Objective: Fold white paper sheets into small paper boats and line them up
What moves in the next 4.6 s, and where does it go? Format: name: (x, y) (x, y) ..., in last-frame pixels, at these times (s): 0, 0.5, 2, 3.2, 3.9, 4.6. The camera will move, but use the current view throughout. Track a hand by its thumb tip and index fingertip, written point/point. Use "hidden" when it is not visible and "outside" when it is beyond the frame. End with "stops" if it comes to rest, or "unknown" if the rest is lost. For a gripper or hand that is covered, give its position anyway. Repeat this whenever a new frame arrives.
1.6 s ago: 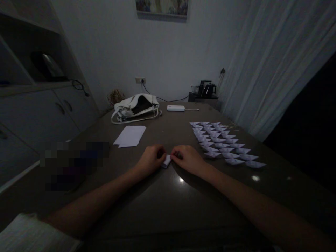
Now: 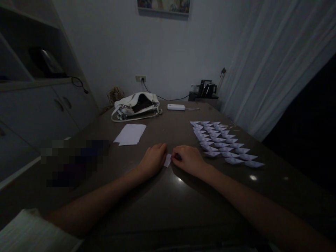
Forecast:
small folded white paper: (168, 160) (168, 161) (168, 161) (171, 152) (174, 147) (171, 149)
left hand: (165, 153)/(166, 154) (165, 153)/(166, 154) (165, 153)/(166, 154) (169, 146)/(167, 149) (169, 144)/(170, 145) (173, 147)/(172, 146)
right hand: (174, 159)/(174, 160) (177, 154)/(177, 155) (174, 158)/(174, 158) (173, 147)/(175, 151) (175, 142)/(176, 146) (172, 147)/(174, 145)

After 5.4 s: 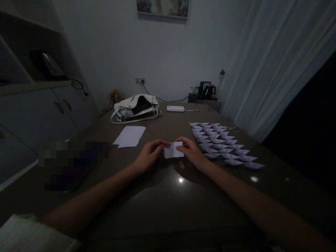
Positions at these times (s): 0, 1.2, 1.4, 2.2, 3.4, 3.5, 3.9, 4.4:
small folded white paper: (173, 150) (171, 162) stops
left hand: (165, 145)/(171, 146) (165, 158)/(168, 157) (166, 159)/(169, 159) (164, 161)/(171, 162) (165, 161)/(171, 164) (165, 160)/(171, 164) (165, 160)/(171, 164) (168, 154)/(170, 154)
right hand: (177, 148)/(176, 144) (175, 157)/(172, 156) (175, 157)/(172, 156) (175, 158)/(172, 156) (175, 158)/(172, 155) (175, 157)/(171, 156) (172, 158)/(172, 157) (171, 160)/(172, 154)

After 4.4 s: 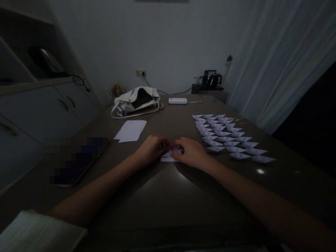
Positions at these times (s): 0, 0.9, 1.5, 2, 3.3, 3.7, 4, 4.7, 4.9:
left hand: (169, 149)/(171, 148) (161, 155)/(161, 155) (167, 157)/(171, 156) (167, 159)/(171, 157) (169, 158)/(173, 156) (168, 158)/(171, 156) (167, 158)/(171, 152) (167, 157)/(172, 156) (168, 157)/(172, 157)
right hand: (172, 154)/(173, 148) (173, 156)/(175, 146) (174, 153)/(181, 148) (177, 151)/(179, 148) (177, 156)/(174, 158) stops

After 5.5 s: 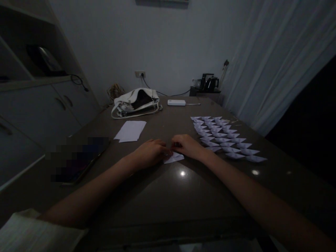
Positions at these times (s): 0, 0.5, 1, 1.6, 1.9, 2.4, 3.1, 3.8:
small folded white paper: (174, 157) (173, 157) (172, 157) (174, 157) (173, 155) (174, 156) (171, 155) (170, 145)
left hand: (167, 156)/(171, 156) (168, 156)/(170, 157) (168, 157)/(171, 156) (170, 163)/(172, 156) (170, 160)/(172, 157) (171, 161)/(173, 157) (167, 155)/(167, 155) (169, 146)/(168, 143)
right hand: (172, 149)/(173, 148) (180, 154)/(183, 151) (177, 159)/(175, 153) (175, 161)/(173, 157) (175, 163)/(173, 156) (175, 158)/(173, 155) (172, 155)/(172, 154) (171, 145)/(172, 143)

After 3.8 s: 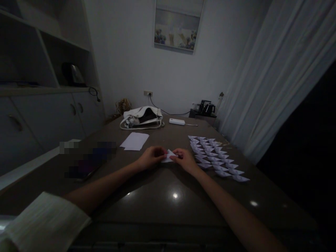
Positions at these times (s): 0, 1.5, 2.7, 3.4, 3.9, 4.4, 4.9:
left hand: (168, 157)/(167, 155) (169, 158)/(167, 163) (168, 158)/(174, 150) (168, 158)/(172, 148) (168, 155)/(171, 156) (171, 155)/(173, 161) (171, 156)/(170, 163)
right hand: (170, 157)/(170, 156) (168, 157)/(170, 161) (169, 155)/(169, 159) (173, 151)/(170, 156) stops

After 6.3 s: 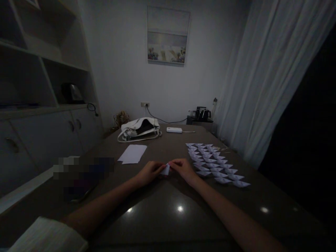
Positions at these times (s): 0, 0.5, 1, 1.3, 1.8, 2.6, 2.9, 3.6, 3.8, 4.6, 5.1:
small folded white paper: (166, 169) (169, 168) (168, 168) (167, 170) (166, 172) (167, 167) (167, 166) (168, 168) (167, 168) (170, 168) (165, 160)
left hand: (168, 166)/(165, 174) (168, 167)/(165, 173) (167, 166)/(164, 173) (168, 167)/(163, 176) (169, 168)/(166, 176) (168, 167)/(166, 173) (167, 164)/(168, 171) (169, 170)/(170, 166) (169, 168)/(170, 166) (169, 171)/(170, 164) (166, 163)/(165, 163)
right hand: (169, 163)/(168, 168) (170, 163)/(169, 165) (170, 162)/(169, 164) (169, 163)/(167, 166) (168, 165)/(166, 167) (169, 163)/(166, 165) (171, 162)/(169, 163) (168, 165)/(170, 163) (168, 164)/(170, 163) (170, 167)/(171, 158) (171, 159)/(171, 161)

